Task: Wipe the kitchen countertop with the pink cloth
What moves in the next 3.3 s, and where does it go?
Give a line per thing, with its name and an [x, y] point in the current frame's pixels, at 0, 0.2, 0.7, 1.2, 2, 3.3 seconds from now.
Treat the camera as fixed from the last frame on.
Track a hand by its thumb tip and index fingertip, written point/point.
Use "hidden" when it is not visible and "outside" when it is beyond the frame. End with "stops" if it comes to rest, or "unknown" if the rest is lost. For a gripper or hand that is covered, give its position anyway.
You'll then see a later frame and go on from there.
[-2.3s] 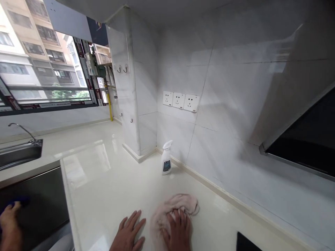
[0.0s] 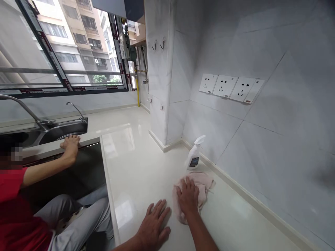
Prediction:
pink cloth: [192, 193] [176, 195] [176, 225] [238, 233] [169, 195] [161, 237]
left hand: [165, 228]/[170, 210] [167, 228]/[168, 205] [168, 232]/[172, 210] [166, 223]/[171, 211] [161, 221]/[162, 202] [144, 208]/[147, 195]
right hand: [179, 187]/[182, 180] [168, 190]/[165, 183] [173, 238]/[169, 224] [234, 239]/[230, 223] [160, 196]/[162, 185] [143, 249]/[149, 232]

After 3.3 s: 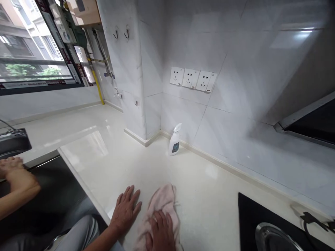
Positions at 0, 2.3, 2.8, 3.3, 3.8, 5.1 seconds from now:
pink cloth: [161, 218] outside [240, 216] [275, 209] [216, 177] hidden
left hand: [139, 203]/[139, 191] [153, 198]/[155, 185] unknown
right hand: [147, 235]/[149, 219] outside [224, 204]/[233, 197] [260, 189]/[273, 195] [204, 169]/[210, 164] unknown

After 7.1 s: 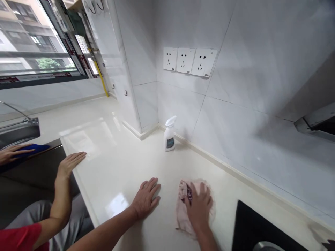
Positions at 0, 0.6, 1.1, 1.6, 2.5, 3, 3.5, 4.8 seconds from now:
pink cloth: [194, 206] [211, 196] [206, 228] [211, 215] [170, 195] [168, 209] [181, 177] [179, 218]
right hand: [187, 196]/[192, 186] [208, 189]/[213, 181] [204, 238]/[207, 228] [211, 217]/[215, 208] [168, 195]/[172, 187] [178, 201]/[182, 194] [182, 191]/[182, 186] [189, 192]/[188, 198]

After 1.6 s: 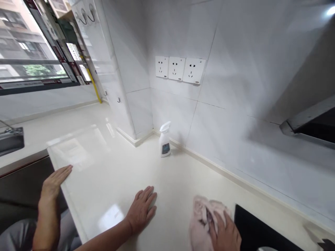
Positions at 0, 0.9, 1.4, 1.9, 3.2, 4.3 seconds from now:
pink cloth: [209, 222] [167, 204] [165, 220] [178, 184] [177, 229] [180, 230]
left hand: [153, 206]/[156, 194] [149, 205]/[154, 197] [152, 205]/[155, 198] [150, 207]/[155, 200] [151, 207]/[155, 199] [158, 221]/[160, 221]
right hand: [210, 224]/[214, 214] [165, 204]/[169, 195] [175, 209]/[179, 202] [178, 200]/[178, 193] [186, 199]/[185, 206] outside/[197, 237]

